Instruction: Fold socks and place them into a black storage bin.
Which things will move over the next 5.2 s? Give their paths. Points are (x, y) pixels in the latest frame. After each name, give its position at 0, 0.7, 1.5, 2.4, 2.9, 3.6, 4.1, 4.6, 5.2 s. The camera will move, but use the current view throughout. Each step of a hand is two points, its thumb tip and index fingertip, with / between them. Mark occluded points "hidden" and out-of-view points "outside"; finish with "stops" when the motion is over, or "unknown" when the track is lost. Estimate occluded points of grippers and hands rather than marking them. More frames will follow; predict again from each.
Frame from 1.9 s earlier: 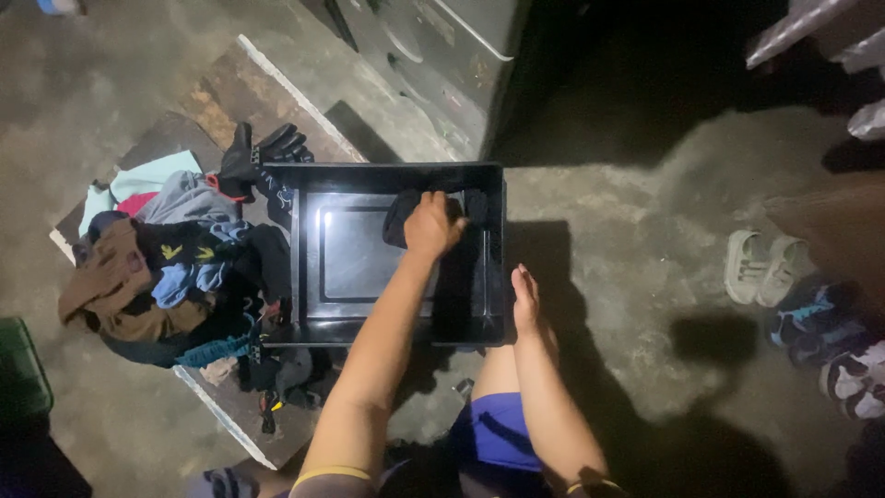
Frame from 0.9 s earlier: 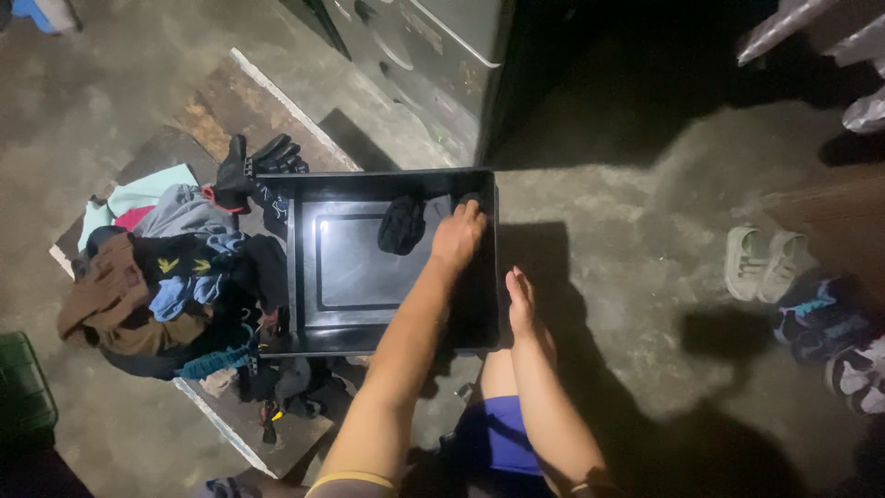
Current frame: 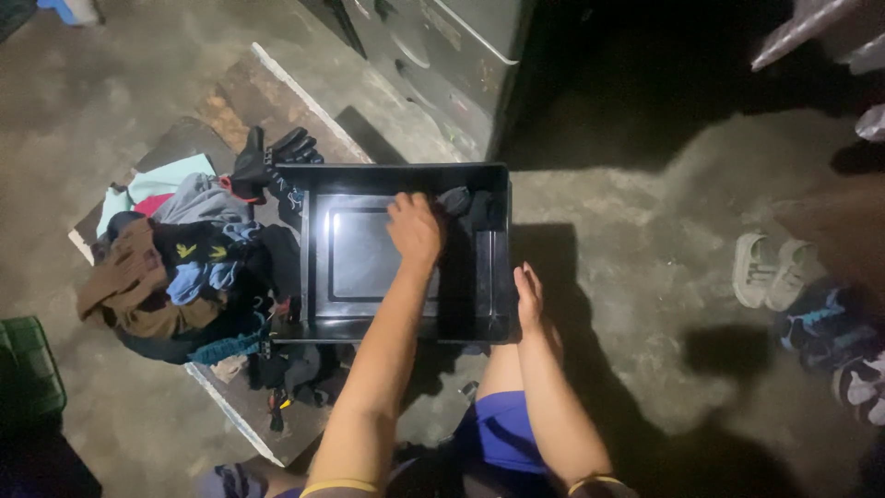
rolled black socks: (430, 220) (434, 225) (434, 216) (436, 208) (471, 283) (453, 317) hidden hidden hidden
black sock with yellow logo: hidden hidden hidden hidden hidden hidden (296, 313) (296, 313) (278, 334)
left hand: (428, 208)/(420, 199) (440, 221)/(433, 204) (432, 199)/(420, 203) (442, 226)/(422, 214) (451, 292)/(447, 283) (383, 329)/(373, 301) (258, 427)/(246, 421) (258, 405)/(230, 402) (285, 342)/(281, 341)
right hand: (520, 269)/(508, 263) (515, 266)/(508, 257) (514, 268)/(500, 262) (518, 264)/(506, 259) (524, 258)/(507, 257) (525, 253)/(504, 245) (560, 272)/(530, 262) (565, 345)/(553, 324) (371, 474)/(369, 464)

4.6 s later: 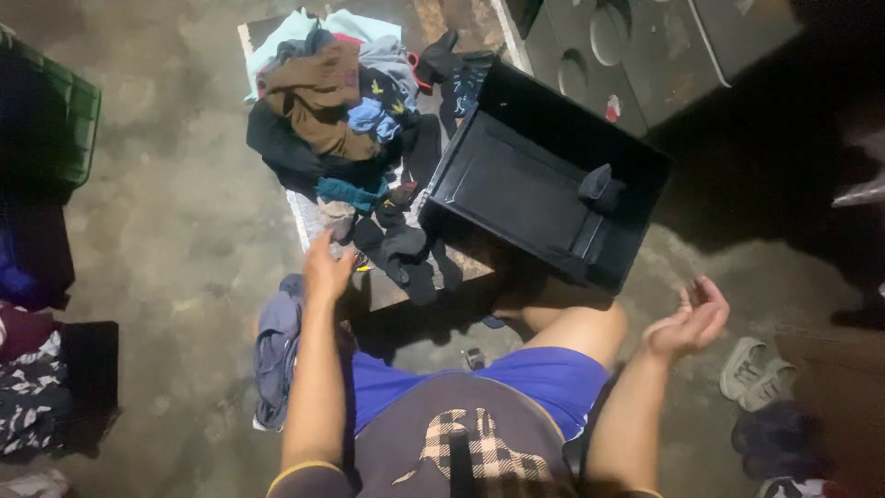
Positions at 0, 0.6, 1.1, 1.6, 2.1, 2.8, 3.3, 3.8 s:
black sock with yellow logo: (397, 203) (393, 201) (375, 250) (424, 302) (403, 250) stops
gray ankle sock: (402, 243) (402, 243) (402, 243) (402, 243) (407, 252) (401, 271) (434, 267) (443, 267)
dark gray ankle sock: (418, 277) (418, 277) (418, 277) (418, 277) (408, 281) (396, 287) (428, 286) (426, 283)
left hand: (350, 247)/(327, 229) (388, 213)/(381, 211) (379, 261)/(391, 244) (406, 317)/(412, 308) (401, 267)/(385, 247) (381, 258)/(387, 256) (399, 224)/(395, 218) (406, 186)/(402, 187)
right hand: (713, 303)/(703, 287) (452, 347)/(453, 338) (418, 301)/(415, 287) (458, 286)/(449, 278) (435, 301)/(444, 275) (410, 296)/(429, 251) (449, 272)/(443, 263) (444, 275)/(444, 287)

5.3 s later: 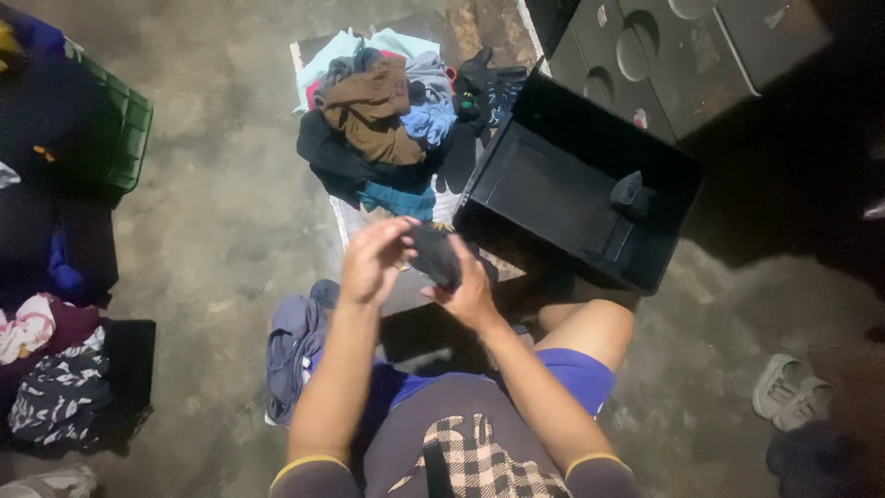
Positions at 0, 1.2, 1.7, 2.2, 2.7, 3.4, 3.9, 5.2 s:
gray ankle sock: (433, 253) (437, 277) (384, 260) (431, 278) (432, 277) (435, 298) (453, 290) (478, 267)
dark gray ankle sock: (444, 270) (450, 296) (469, 253) (478, 250) stops
left hand: (392, 228)/(403, 225) (415, 277)/(419, 261) (376, 265)/(377, 262) (427, 288)/(419, 295) (421, 285)/(417, 271) (416, 281)/(433, 277) (443, 260)/(454, 266) (421, 257)/(413, 241)
right hand: (426, 292)/(461, 237) (457, 286)/(445, 284) (466, 279)/(483, 242) (437, 291)/(439, 283) (452, 281)/(451, 274) (450, 295)/(444, 281) (472, 279)/(457, 272) (508, 278)/(490, 266)

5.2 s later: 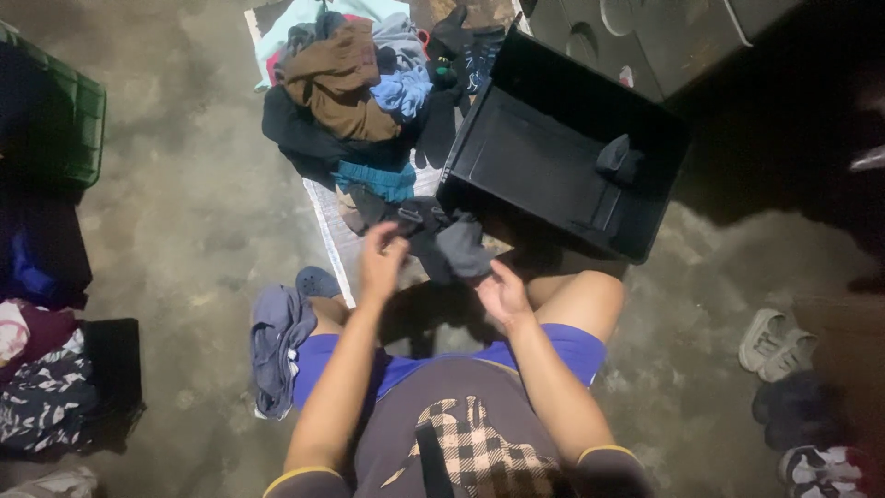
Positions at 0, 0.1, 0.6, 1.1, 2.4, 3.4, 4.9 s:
gray ankle sock: (465, 250) (448, 267) (459, 280) (466, 268) (446, 275) (454, 286) (447, 281)
dark gray ankle sock: (463, 233) (463, 233) (463, 233) (463, 233) (475, 245) (463, 290) (453, 282)
left hand: (405, 243)/(395, 227) (427, 261)/(417, 236) (410, 259)/(409, 259) (417, 255)/(423, 260) (470, 319)/(457, 315) (444, 300)/(441, 296) (437, 284)/(445, 270)
right hand: (496, 259)/(477, 248) (479, 270)/(465, 264) (504, 261)/(504, 270) (530, 254)/(513, 246) (481, 260)/(470, 256) (460, 302)/(465, 285) (472, 280)/(461, 266)

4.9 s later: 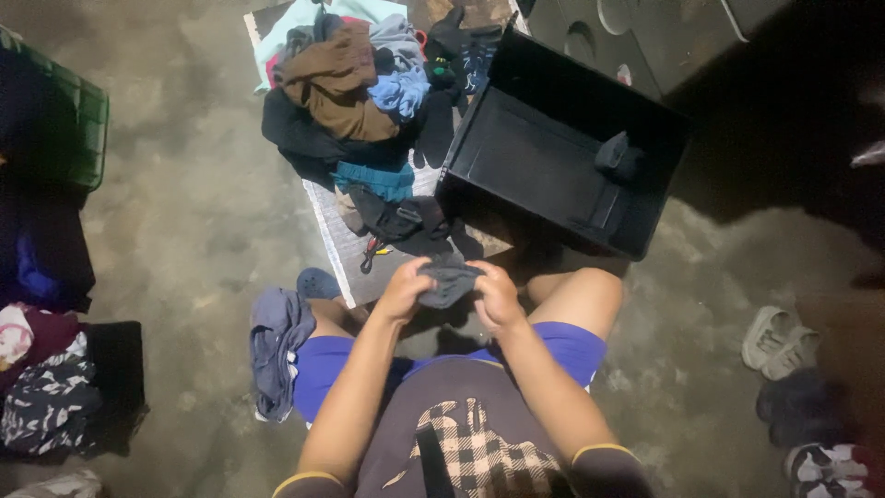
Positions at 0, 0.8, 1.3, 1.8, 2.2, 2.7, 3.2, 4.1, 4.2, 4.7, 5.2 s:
gray ankle sock: (448, 282) (443, 276) (472, 306) (480, 264) (468, 285) (465, 279) (461, 269) (466, 288) (464, 289) (458, 289) (450, 269)
dark gray ankle sock: (454, 284) (449, 279) (468, 273) (463, 264) (463, 256) (457, 268) (424, 260) (464, 292) (462, 294) (454, 293) (437, 266)
left hand: (437, 285)/(446, 271) (431, 281)/(428, 279) (437, 292)/(436, 278) (409, 275)/(404, 291) (414, 276)/(404, 262) (460, 304)/(464, 272) (407, 272)/(417, 264) (452, 300)/(451, 287) (451, 300)/(450, 294) (451, 308)/(434, 287) (413, 273)/(416, 262)
right hand: (473, 281)/(462, 267) (464, 284)/(467, 279) (491, 258)/(483, 254) (518, 240)/(512, 230) (514, 240)/(503, 233) (472, 291)/(469, 261) (477, 288)/(476, 252) (464, 285)/(479, 279) (463, 286)/(476, 278) (476, 278)/(480, 268) (468, 295)/(472, 262)

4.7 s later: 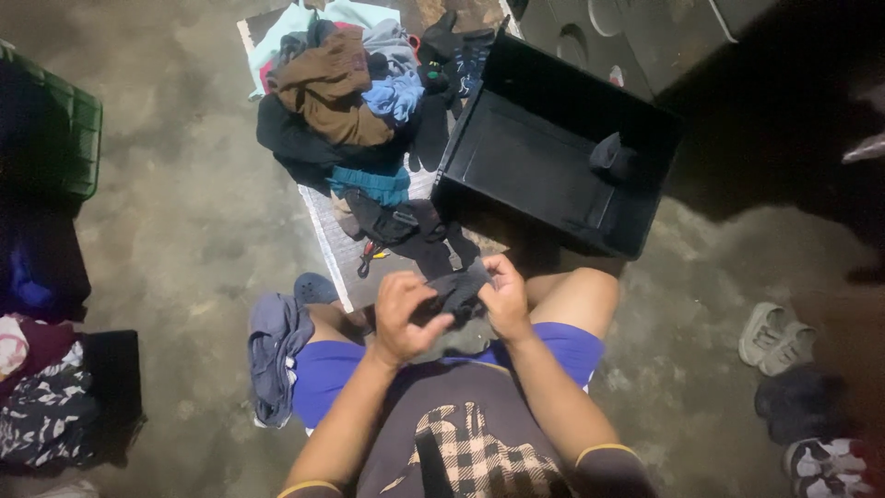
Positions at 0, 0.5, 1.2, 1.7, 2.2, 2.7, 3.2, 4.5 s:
gray ankle sock: (456, 292) (448, 272) (438, 294) (428, 301) (445, 314) (450, 296) (446, 292) (473, 254)
dark gray ankle sock: (452, 296) (434, 269) (434, 286) (412, 273) (441, 317) (446, 302) (442, 297) (468, 258)
left hand: (449, 311)/(432, 290) (411, 276)/(413, 266) (429, 271)/(427, 271) (398, 266)/(402, 262) (436, 292)/(430, 293) (437, 287)/(436, 278) (422, 269)/(414, 283) (430, 264)/(435, 267)
right hand: (474, 280)/(478, 270) (467, 298)/(470, 265) (450, 300)/(452, 288) (446, 309)/(453, 300) (465, 279)/(465, 293) (468, 277)/(460, 273) (503, 255)/(485, 255) (514, 239)/(484, 231)

